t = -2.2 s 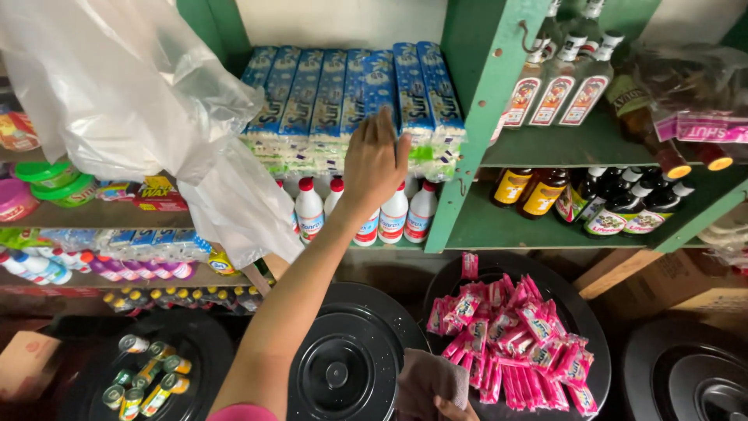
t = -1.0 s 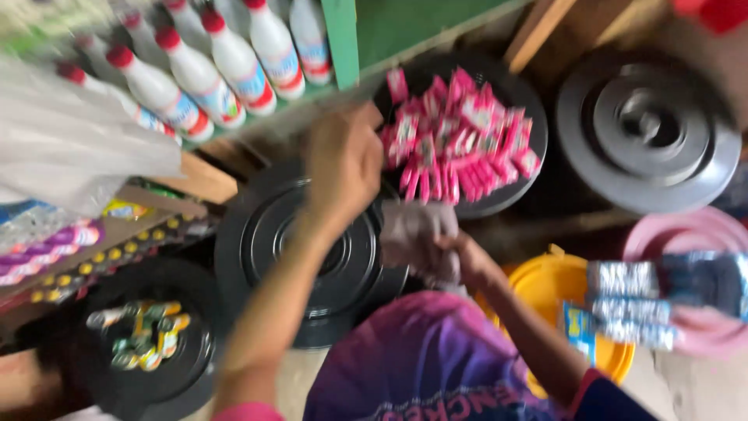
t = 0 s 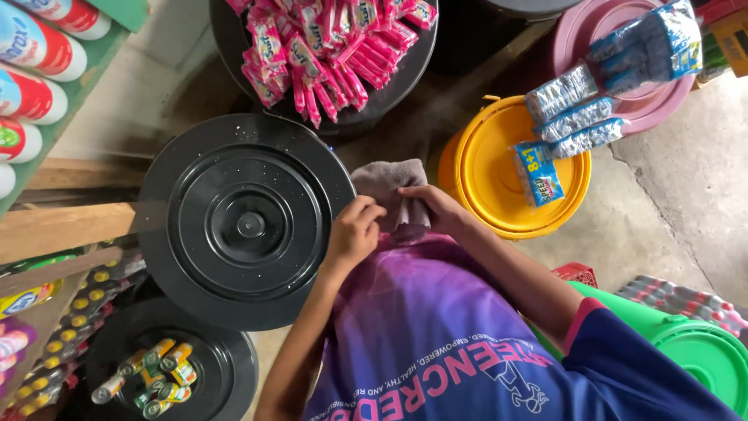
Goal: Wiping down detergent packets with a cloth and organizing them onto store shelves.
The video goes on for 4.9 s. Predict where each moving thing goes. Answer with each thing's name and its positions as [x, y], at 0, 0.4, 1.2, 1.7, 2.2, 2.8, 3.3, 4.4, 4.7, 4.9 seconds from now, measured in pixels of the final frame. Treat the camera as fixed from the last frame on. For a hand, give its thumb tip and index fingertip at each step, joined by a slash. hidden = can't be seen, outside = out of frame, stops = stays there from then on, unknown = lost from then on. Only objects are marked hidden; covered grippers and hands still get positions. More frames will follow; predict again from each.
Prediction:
gray cloth: [392, 194] [396, 180] [441, 108] outside [252, 78] [278, 38] [285, 34] [240, 55] [260, 35] [266, 40]
pink Surf detergent packet: hidden hidden [276, 62] [295, 28] [303, 57] [317, 102] [311, 101] [299, 103] [275, 93] [262, 92]
left hand: [372, 219]/[383, 214] [341, 186]/[349, 199] [295, 56]/[270, 48] [306, 38]/[294, 24] [281, 68]/[283, 56] [286, 96]/[292, 71] [277, 102]/[290, 93] [269, 102]/[287, 98] [244, 101]/[264, 85] [240, 109]/[263, 105]
right hand: [403, 189]/[402, 197] [406, 166]/[406, 175] [450, 99]/[451, 102] [384, 29]/[380, 13] [295, 101]/[255, 69] [317, 71]/[281, 50] [307, 77]/[313, 76] [288, 96]/[252, 64] [262, 46]/[273, 52] [256, 82]/[270, 73]

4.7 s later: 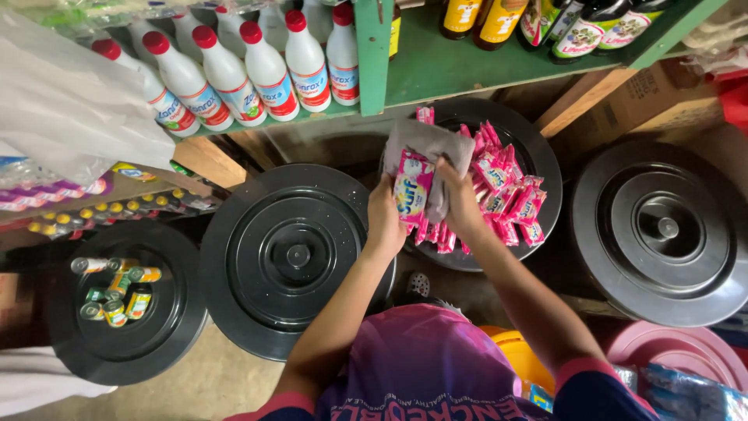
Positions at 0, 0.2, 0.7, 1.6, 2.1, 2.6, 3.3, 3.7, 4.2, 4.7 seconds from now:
gray cloth: [435, 154] [437, 162] [437, 148] hidden hidden hidden [471, 251] [492, 238] [506, 174] [419, 162]
pink Surf detergent packet: [411, 187] [406, 182] [402, 174] outside outside hidden hidden hidden hidden hidden
pink Surf detergent packet: hidden hidden hidden hidden hidden hidden hidden [430, 172] [460, 159] [452, 166]
left hand: [390, 175]/[409, 177] [385, 178]/[398, 186] [416, 206]/[397, 164] outside outside outside [436, 179]/[430, 175] [438, 185]/[427, 164] [455, 159]/[463, 146] [431, 163]/[444, 162]
right hand: [431, 161]/[432, 167] [410, 176]/[422, 177] [423, 157]/[423, 151] unknown

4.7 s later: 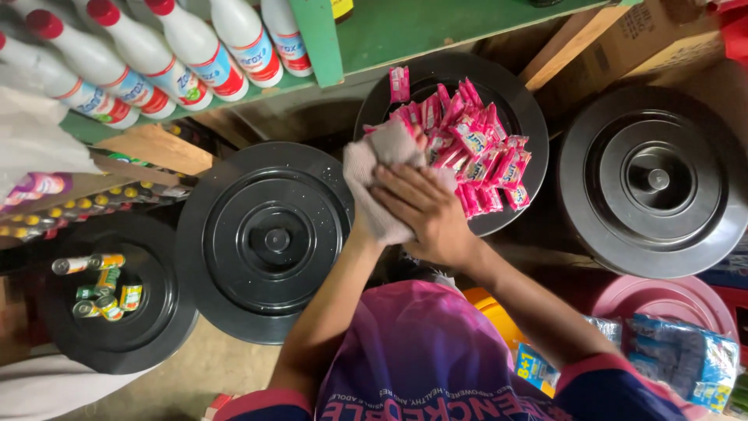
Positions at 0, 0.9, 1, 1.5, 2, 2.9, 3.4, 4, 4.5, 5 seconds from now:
gray cloth: [383, 178] [430, 122] [423, 135] [419, 144] [380, 162] [378, 172] [405, 147] [444, 169] [430, 162] [407, 180]
pink Surf detergent packet: [428, 164] [408, 189] [406, 192] [402, 195] [382, 202] [394, 192] [400, 187] [379, 159] [393, 159] [176, 18]
left hand: [402, 169]/[417, 165] [390, 169]/[406, 167] [391, 172]/[406, 170] [386, 171]/[410, 167] [389, 182]/[397, 176] [380, 172]/[393, 169] [391, 169]/[406, 173] [349, 148]/[369, 156] [388, 146]/[368, 125] [169, 16]/[139, 1]
right hand: [400, 212]/[380, 174] [426, 144]/[430, 132] [445, 142]/[435, 165] [399, 145]/[411, 149] [396, 201]/[381, 166] [379, 205]/[376, 160] [393, 164]/[405, 151] [433, 151]/[438, 146] [404, 155]/[411, 145] [414, 176]/[421, 164]

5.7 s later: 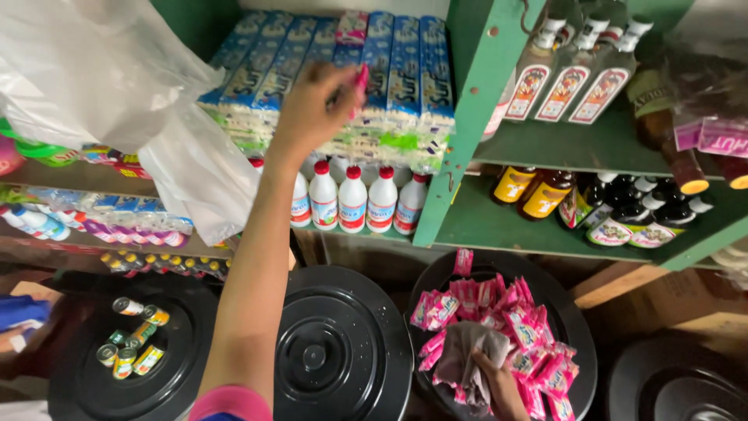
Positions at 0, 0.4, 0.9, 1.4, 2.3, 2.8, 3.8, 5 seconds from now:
gray cloth: [470, 360] [461, 361] [452, 360] [447, 371] outside outside [482, 325] [518, 333]
pink Surf detergent packet: [358, 89] [344, 95] [353, 83] [357, 69] hidden hidden hidden hidden
pink Surf detergent packet: hidden hidden hidden hidden [448, 324] [437, 330] hidden [483, 351]
left hand: [358, 95]/[355, 71] [353, 116]/[343, 75] [344, 101]/[352, 84] [341, 80]/[357, 66] [447, 338]/[445, 326] [441, 345]/[429, 339] [495, 341]/[496, 298] [483, 321]/[496, 330]
right hand: [477, 353]/[475, 351] [468, 354]/[464, 348] [455, 356]/[454, 346] [450, 372]/[449, 367] outside outside [474, 366]/[473, 329] [493, 331]/[504, 323]

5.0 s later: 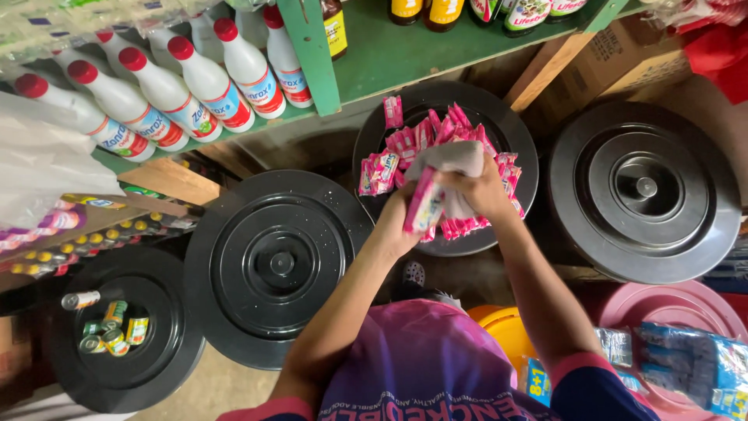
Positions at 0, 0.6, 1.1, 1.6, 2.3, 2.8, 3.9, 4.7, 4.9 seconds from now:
gray cloth: [451, 170] [410, 171] [404, 202] [444, 149] [403, 180] [449, 142] [433, 174] [461, 189] [450, 177]
pink Surf detergent packet: [424, 201] [421, 175] [417, 149] [433, 193] [405, 172] [380, 153] outside outside hidden
left hand: [416, 171]/[432, 175] [399, 164]/[421, 156] [401, 164]/[413, 163] [446, 198]/[444, 176] [410, 174]/[427, 171] [367, 158]/[377, 145] outside [283, 99]/[283, 87] [418, 173]/[410, 166]
right hand: [425, 179]/[435, 165] [413, 213]/[404, 172] [411, 241]/[404, 196] [433, 157]/[439, 145] [404, 223]/[398, 180] [440, 154]/[444, 154] [434, 188]/[437, 179] [469, 187]/[471, 185] [469, 184]/[469, 169]

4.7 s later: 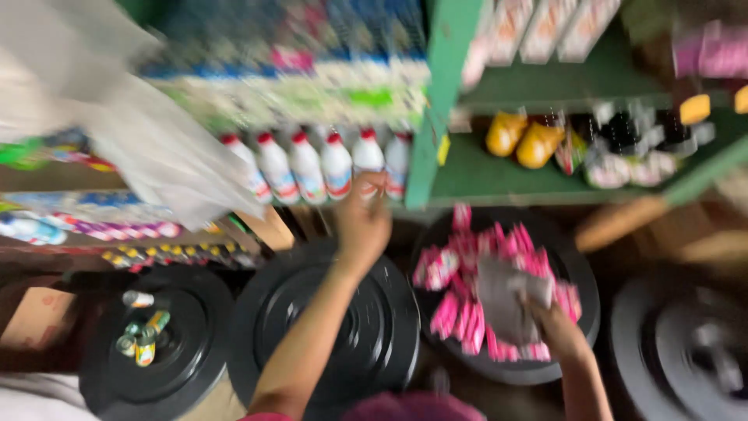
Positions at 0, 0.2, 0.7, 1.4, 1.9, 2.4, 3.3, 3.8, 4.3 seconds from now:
gray cloth: [511, 298] [504, 286] [510, 292] [504, 287] [503, 311] [498, 366] [513, 311] [529, 323] [484, 283]
pink Surf detergent packet: hidden hidden [439, 249] [439, 249] [439, 249] [439, 249] [439, 249] [436, 249] [492, 250]
left hand: [385, 191]/[389, 183] [477, 275]/[470, 267] [478, 293]/[471, 287] [499, 294]/[496, 281] [501, 331]/[510, 288] [491, 365]/[475, 352] [497, 306]/[504, 297] [443, 259]/[436, 241] [476, 265]/[482, 269]
right hand: [520, 299]/[521, 297] [521, 297]/[521, 281] [525, 314]/[525, 298] [509, 306]/[523, 294] [507, 316]/[512, 308] [510, 359]/[504, 352] [525, 313]/[511, 320] [544, 320]/[539, 322] [471, 316]/[482, 285]

